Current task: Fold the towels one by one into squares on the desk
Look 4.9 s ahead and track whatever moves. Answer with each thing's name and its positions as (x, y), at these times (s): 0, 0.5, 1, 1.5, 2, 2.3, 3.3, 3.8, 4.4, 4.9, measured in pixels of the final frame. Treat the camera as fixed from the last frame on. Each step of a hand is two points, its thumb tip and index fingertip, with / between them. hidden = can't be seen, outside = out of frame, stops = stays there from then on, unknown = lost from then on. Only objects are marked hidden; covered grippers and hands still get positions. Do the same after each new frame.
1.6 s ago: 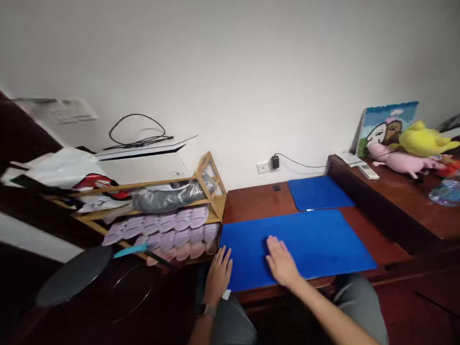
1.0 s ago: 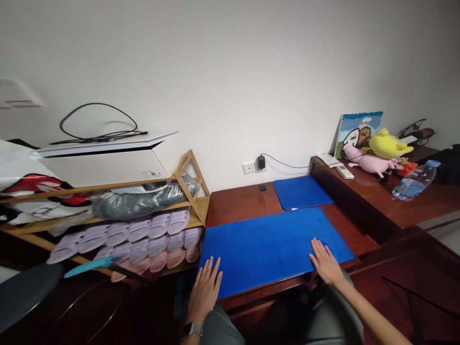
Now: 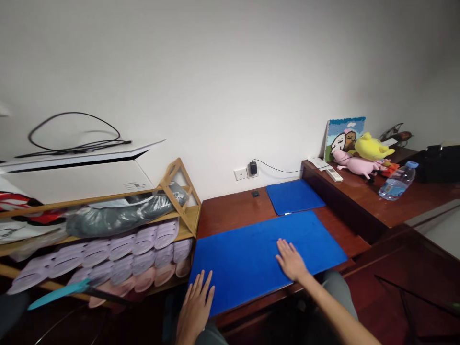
blue towel: (267, 257) (267, 257) (267, 257) (267, 257) (267, 257) (267, 257) (270, 248) (276, 248) (251, 269) (227, 285)
left hand: (212, 288)/(211, 271) (212, 289)/(211, 272) (208, 273)/(210, 264) (212, 253)/(209, 243) (211, 251)/(208, 242) (210, 251)/(207, 242) (276, 249)/(280, 245) (345, 261)/(348, 257) (294, 272)/(294, 258) (182, 326)/(188, 329)
right hand: (277, 256)/(277, 242) (325, 242)/(325, 232) (303, 245)/(302, 232) (226, 257)/(227, 242) (280, 228)/(283, 220) (311, 220)/(312, 215) (311, 211)/(311, 213) (313, 209)/(312, 211) (289, 203)/(286, 206) (200, 247)/(198, 247)

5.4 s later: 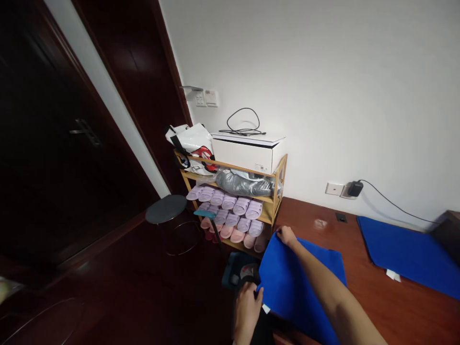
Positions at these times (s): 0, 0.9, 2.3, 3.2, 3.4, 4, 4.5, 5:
blue towel: (298, 284) (316, 303) outside (322, 281) (319, 285) (328, 288) stops
left hand: (259, 287)/(260, 293) (266, 284)/(267, 286) unknown
right hand: (279, 234)/(275, 233) (333, 255)/(328, 251) outside (335, 271)/(327, 261) (363, 297)/(364, 284) (351, 266)/(354, 255) (351, 261)/(356, 251) (353, 266)/(357, 255)

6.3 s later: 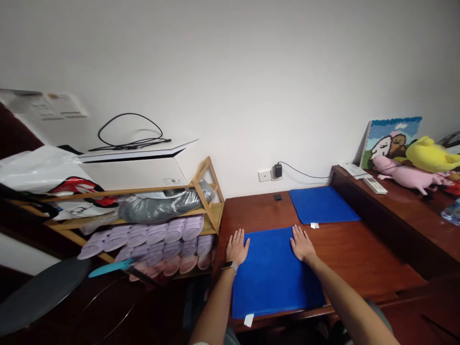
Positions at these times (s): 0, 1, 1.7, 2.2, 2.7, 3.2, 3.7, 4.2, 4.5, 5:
left hand: (248, 239)/(244, 230) (259, 276)/(254, 258) (262, 274)/(259, 256) (289, 269)/(283, 251) (247, 264)/(240, 251) (247, 265)/(239, 251) (256, 257)/(253, 243) (286, 239)/(279, 228) (255, 239)/(248, 228) (253, 238)/(246, 228)
right hand: (291, 239)/(293, 228) (296, 265)/(297, 250) (299, 267)/(300, 251) (301, 268)/(301, 252) (299, 265)/(301, 250) (289, 236)/(293, 226) stops

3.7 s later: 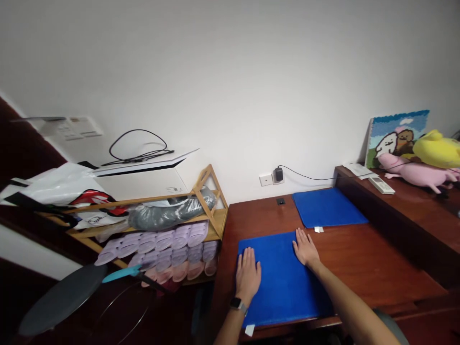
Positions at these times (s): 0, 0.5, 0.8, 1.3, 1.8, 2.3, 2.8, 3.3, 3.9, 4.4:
left hand: (259, 262)/(255, 248) (289, 243)/(282, 232) (257, 243)/(251, 233) (255, 243)/(249, 233) (254, 242)/(248, 231) (300, 239)/(295, 226) (253, 243)/(245, 233) (253, 243)/(246, 233) (252, 242)/(249, 232) (299, 278)/(292, 259)
right hand: (293, 240)/(297, 230) (295, 242)/(297, 231) (294, 241)/(297, 230) (293, 240)/(297, 229) (292, 237)/(295, 227) (294, 243)/(293, 228) (292, 237)/(296, 227) (294, 239)/(297, 227) (300, 272)/(305, 255) (302, 274)/(304, 256)

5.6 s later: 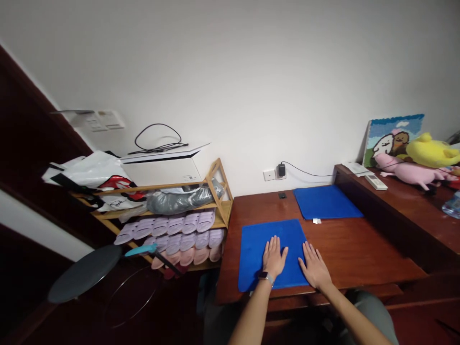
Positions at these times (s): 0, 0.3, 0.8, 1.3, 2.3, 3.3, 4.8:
left hand: (283, 248)/(278, 236) (256, 246)/(249, 236) (256, 247)/(250, 235) (257, 245)/(251, 234) (252, 229)/(247, 221) (282, 248)/(279, 235) (299, 251)/(294, 239)
right hand: (299, 258)/(303, 244) (299, 258)/(303, 244) (290, 229)/(292, 221) (291, 229)/(295, 220) (291, 229)/(294, 220) (292, 230)/(295, 220) (296, 260)/(296, 245)

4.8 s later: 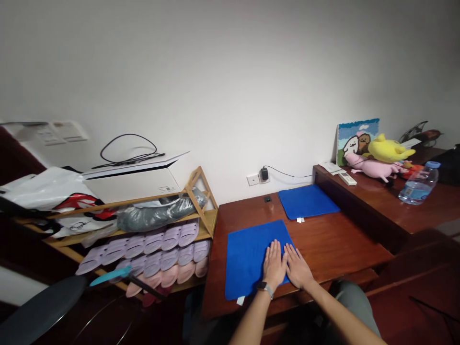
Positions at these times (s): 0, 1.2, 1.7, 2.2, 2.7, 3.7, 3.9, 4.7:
left hand: (284, 253)/(280, 241) (241, 265)/(233, 254) (264, 256)/(258, 243) (265, 237)/(260, 231) (228, 242)/(226, 233) (238, 247)/(231, 238) (251, 243)/(246, 233) (240, 242)/(234, 234)
right hand: (282, 263)/(282, 248) (283, 247)/(284, 237) stops

